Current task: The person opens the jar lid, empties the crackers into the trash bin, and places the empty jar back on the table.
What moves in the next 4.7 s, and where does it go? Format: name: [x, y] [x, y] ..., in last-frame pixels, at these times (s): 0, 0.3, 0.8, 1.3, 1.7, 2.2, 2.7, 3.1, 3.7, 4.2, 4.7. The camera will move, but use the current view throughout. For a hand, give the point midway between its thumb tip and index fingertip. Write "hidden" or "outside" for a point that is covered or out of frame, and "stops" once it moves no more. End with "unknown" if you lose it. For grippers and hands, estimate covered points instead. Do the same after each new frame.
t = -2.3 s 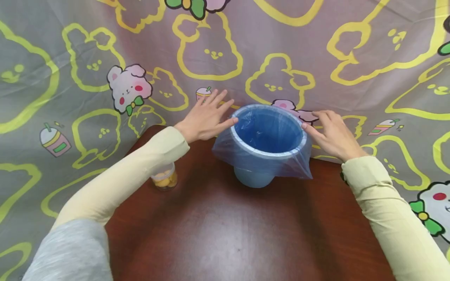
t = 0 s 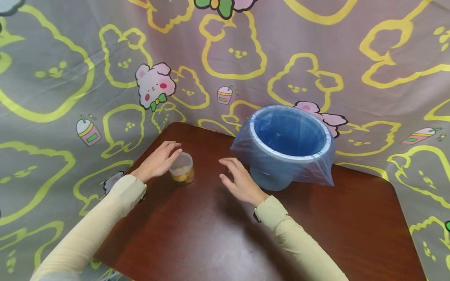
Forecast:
clear plastic jar of crackers: [182, 170] [182, 170] [182, 170] [181, 169] [181, 169] [180, 169] [181, 170] [184, 171] [191, 175] [195, 177] [198, 179]
clear round jar lid: [181, 162] [181, 162] [181, 162] [180, 163] [180, 163] [180, 163] [181, 163] [184, 164] [191, 170] [195, 172] [199, 173]
left hand: [180, 147] [175, 151] [175, 154] [175, 154] [177, 156] [178, 158] [180, 158] [183, 160] [192, 164] [196, 166] [199, 167]
right hand: [219, 169] [207, 167] [194, 166] [187, 168] [187, 168] [186, 168] [189, 168] [193, 168] [200, 170] [202, 172] [205, 174]

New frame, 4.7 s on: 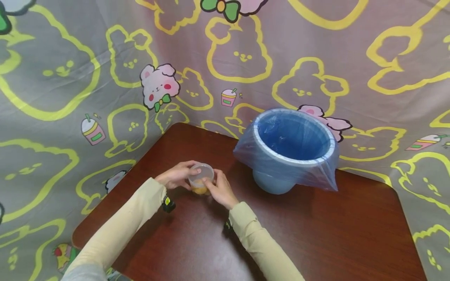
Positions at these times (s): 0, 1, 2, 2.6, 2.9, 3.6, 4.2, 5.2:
clear plastic jar of crackers: [201, 180] [209, 185] [219, 190] [227, 194] [232, 196] [240, 199] [242, 200] [252, 202]
clear round jar lid: [201, 174] [209, 179] [220, 184] [228, 188] [233, 190] [241, 193] [243, 194] [253, 197]
left hand: [202, 169] [207, 173] [216, 178] [223, 183] [228, 185] [237, 187] [239, 186] [250, 188]
right hand: [207, 175] [215, 177] [227, 181] [235, 185] [241, 188] [250, 191] [252, 192] [262, 195]

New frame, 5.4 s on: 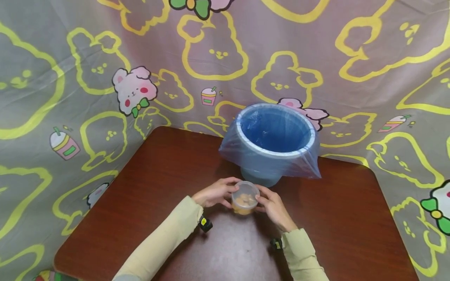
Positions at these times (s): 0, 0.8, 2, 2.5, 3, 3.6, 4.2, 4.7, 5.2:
clear plastic jar of crackers: [245, 200] [255, 207] [257, 210] stops
clear round jar lid: [245, 194] [257, 202] [259, 204] stops
left hand: [241, 186] [253, 193] [259, 195] [264, 208] [265, 209] [264, 209] [262, 209] [258, 208] [256, 206]
right hand: [254, 191] [266, 199] [271, 202] [267, 209] [262, 207] stops

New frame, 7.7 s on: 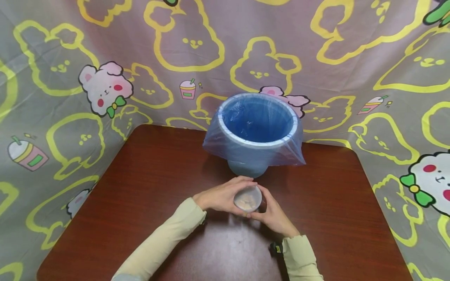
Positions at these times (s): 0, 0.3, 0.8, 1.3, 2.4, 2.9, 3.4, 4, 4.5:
left hand: [251, 201] [251, 202] [251, 201] [249, 201] [239, 197] [239, 195] [239, 196] [245, 198] [250, 200]

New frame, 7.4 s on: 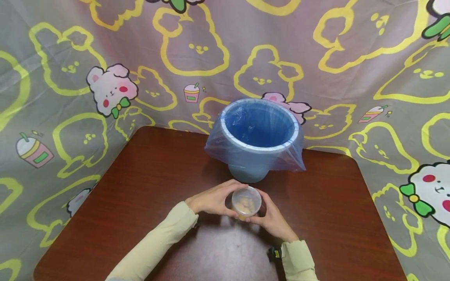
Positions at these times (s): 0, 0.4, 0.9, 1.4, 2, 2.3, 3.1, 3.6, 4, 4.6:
left hand: [243, 202] [241, 201] [239, 199] [238, 198] [239, 199] [240, 199] [245, 203] [250, 205] [253, 206] [254, 207]

